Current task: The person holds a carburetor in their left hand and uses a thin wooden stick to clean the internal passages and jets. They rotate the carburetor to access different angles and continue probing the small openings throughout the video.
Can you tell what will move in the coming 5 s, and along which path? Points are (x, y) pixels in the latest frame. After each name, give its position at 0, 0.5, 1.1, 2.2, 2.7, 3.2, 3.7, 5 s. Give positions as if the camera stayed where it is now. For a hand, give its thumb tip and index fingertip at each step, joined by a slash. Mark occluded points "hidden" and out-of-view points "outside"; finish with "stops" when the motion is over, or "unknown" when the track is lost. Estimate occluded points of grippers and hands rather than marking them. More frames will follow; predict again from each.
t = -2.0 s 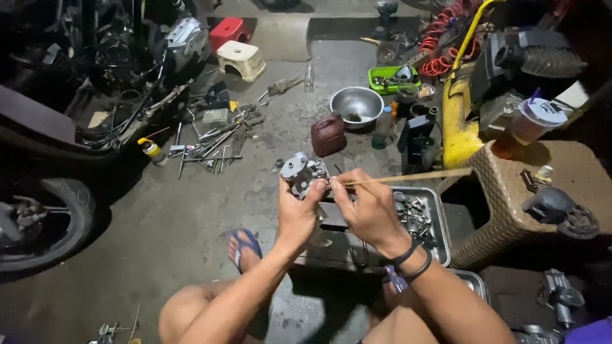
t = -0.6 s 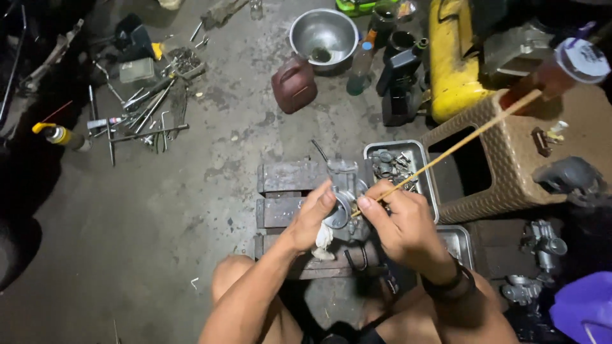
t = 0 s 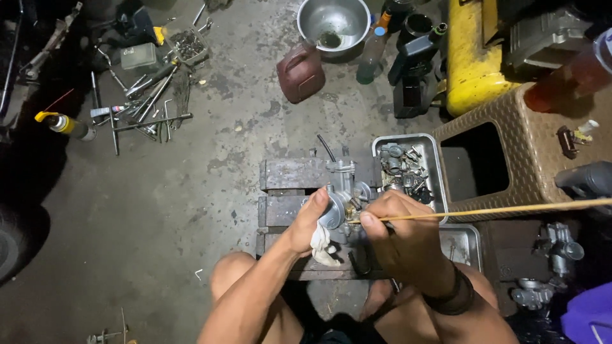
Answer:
silver metal carburetor: (341, 199) (337, 195) (339, 194) (338, 192) (336, 192) (340, 197) (350, 206) (358, 224)
thin wooden stick: (483, 211) (475, 247) (480, 249) (468, 250) (471, 260) (480, 272) (504, 272) (505, 278)
small white rag: (322, 245) (319, 244) (323, 243) (324, 236) (325, 237) (331, 240) (335, 255) (342, 268)
left hand: (325, 190)/(367, 196) (319, 183)/(358, 198) (326, 180)/(355, 185) (324, 181)/(320, 173) (324, 182)/(320, 174) (329, 191)/(318, 176) (331, 202)/(331, 182) (353, 235)/(367, 191)
right hand: (368, 212)/(373, 223) (365, 209)/(364, 221) (365, 202)/(368, 213) (360, 204)/(359, 214) (364, 204)/(361, 219) (362, 213)/(361, 224) (400, 235)/(400, 237) (389, 244)/(389, 251)

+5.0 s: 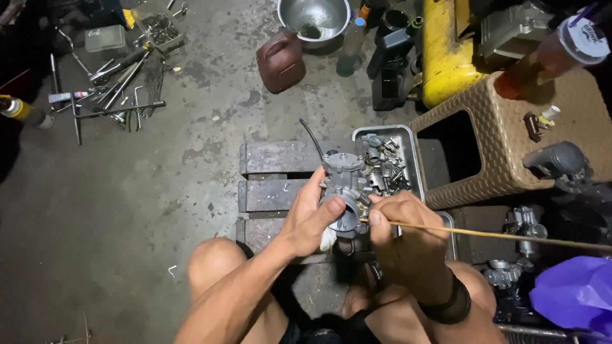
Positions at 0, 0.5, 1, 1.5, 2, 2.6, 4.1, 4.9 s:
thin wooden stick: (490, 235) (500, 229) (488, 273) (487, 279) (487, 279) (485, 284) (493, 253) (488, 272)
left hand: (340, 200)/(352, 165) (326, 199)/(356, 175) (323, 197)/(351, 166) (327, 197)/(353, 170) (330, 198)/(354, 172) (323, 193)/(325, 165) (321, 173)/(363, 184) (321, 171)/(359, 181)
right hand: (376, 211)/(376, 220) (413, 214)/(401, 225) (385, 234)/(385, 231) (381, 231)/(384, 230) (381, 228)/(386, 232) (380, 229)/(384, 233) (385, 215)/(382, 217) (380, 216)/(376, 219)

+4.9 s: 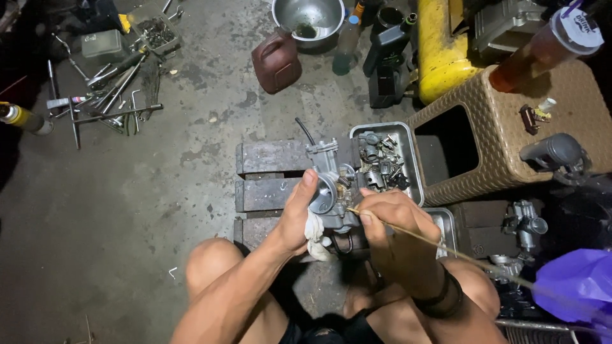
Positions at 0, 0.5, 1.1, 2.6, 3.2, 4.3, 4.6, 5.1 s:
silver metal carburetor: (333, 188) (332, 188) (332, 189) (333, 191) (348, 193) (332, 209) (323, 200) (301, 183)
thin wooden stick: (478, 264) (479, 262) (484, 251) (478, 273) hidden (479, 223) (483, 239) (410, 298)
small white rag: (317, 237) (316, 237) (317, 239) (318, 240) (327, 239) (307, 251) (309, 247) (302, 230)
left hand: (313, 169)/(352, 178) (311, 172)/(351, 177) (312, 175)/(341, 173) (315, 181)/(340, 167) (342, 193)/(351, 177) (278, 187)/(349, 178) (270, 185)/(339, 171) (249, 177)/(317, 162)
right hand: (371, 211)/(368, 215) (371, 212)/(367, 216) (381, 212)/(380, 215) (375, 225)/(375, 222) (373, 210)/(381, 219) (414, 205)/(422, 197) (400, 218)/(407, 209) (328, 250)/(331, 247)

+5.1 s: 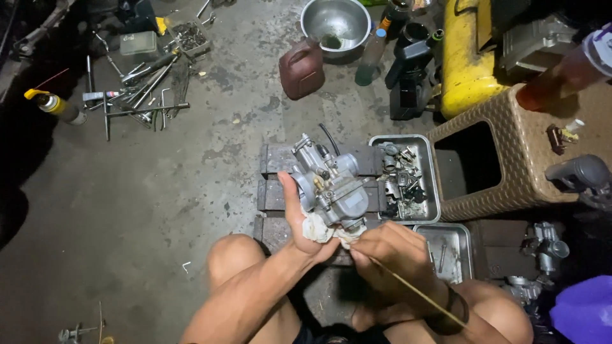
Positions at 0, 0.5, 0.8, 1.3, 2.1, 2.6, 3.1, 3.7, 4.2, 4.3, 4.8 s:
silver metal carburetor: (329, 184) (366, 218) (372, 221) (370, 217) (374, 217) (374, 221) (371, 226) (313, 173) (283, 173) (281, 172) (298, 176)
thin wooden stick: (435, 304) (531, 254) (515, 270) (511, 253) (519, 239) (518, 208) (517, 272) (445, 294) (408, 299) (417, 290) (445, 281)
small white rag: (327, 230) (333, 251) (340, 252) (343, 251) (352, 253) (348, 253) (338, 257) (327, 221) (302, 222) (300, 220) (311, 225)
left hand: (280, 175)/(346, 165) (325, 193)/(389, 195) (337, 190)/(402, 206) (342, 192)/(383, 233) (351, 190)/(374, 235) (346, 194)/(405, 212) (331, 220)/(405, 197) (265, 172)/(327, 159) (229, 179)/(298, 160) (225, 177)/(297, 160) (244, 175)/(304, 143)
right hand: (354, 250)/(356, 248) (449, 207)/(453, 206) (405, 240)/(405, 239) (390, 220)/(395, 234) (387, 218)/(397, 236) (406, 220)/(405, 228) (424, 252)/(419, 266) (363, 248)/(363, 246) (339, 247)/(343, 247) (346, 245)/(350, 250) (347, 239)/(351, 244)

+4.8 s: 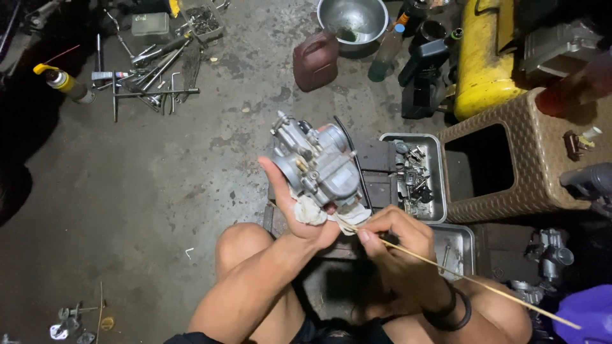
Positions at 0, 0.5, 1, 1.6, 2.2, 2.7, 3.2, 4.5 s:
silver metal carburetor: (318, 164) (366, 203) (363, 219) (359, 203) (345, 214) (363, 217) (370, 209) (353, 212)
thin wooden stick: (463, 276) (493, 312) (468, 318) (521, 292) (500, 301) (549, 257) (504, 309) (496, 303)
small white rag: (328, 214) (351, 246) (350, 247) (349, 249) hidden hidden hidden hidden
left hand: (262, 160)/(326, 131) (324, 221)/(373, 162) (335, 268)/(356, 177) (318, 231)/(357, 164) (360, 269)/(318, 177) (359, 268)/(355, 177) (390, 261)/(346, 178) (369, 262)/(326, 187)
right hand: (364, 230)/(367, 236) (415, 264)/(415, 265) (401, 262)/(410, 272) (451, 250)/(440, 248) (433, 259)/(439, 249) (472, 222)/(481, 224) (443, 263)/(445, 256) (427, 262)/(433, 252)

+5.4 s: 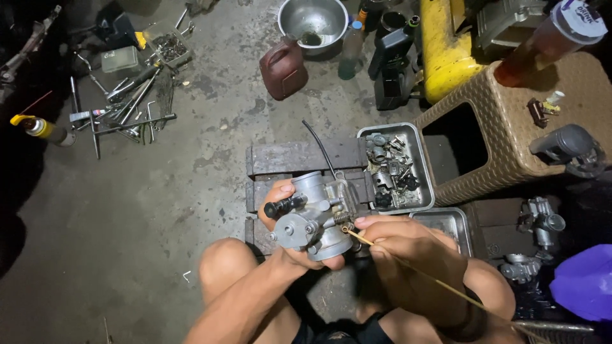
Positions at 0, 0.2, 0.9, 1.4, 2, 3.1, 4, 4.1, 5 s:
silver metal carburetor: (310, 216) (311, 216) (308, 225) (310, 224) (324, 200) (327, 195) (329, 201) stops
thin wooden stick: (446, 286) (450, 286) (444, 288) (441, 288) (451, 273) (422, 258) (457, 268) (450, 270) (431, 268)
left hand: (334, 265)/(285, 197) (335, 268)/(286, 197) (338, 275)/(278, 206) (339, 266)/(280, 198) (340, 249)/(301, 175) (340, 239)/(307, 170) (343, 250)/(305, 175) (344, 247)/(304, 175) (340, 249)/(299, 176)
right hand: (380, 252)/(375, 245) (380, 255)/(376, 249) (380, 257)/(376, 255) (378, 256)/(365, 262) (386, 234)/(381, 241) (377, 223)/(381, 224) (385, 223)/(389, 227) (382, 222)/(386, 226) (382, 232)/(383, 226)

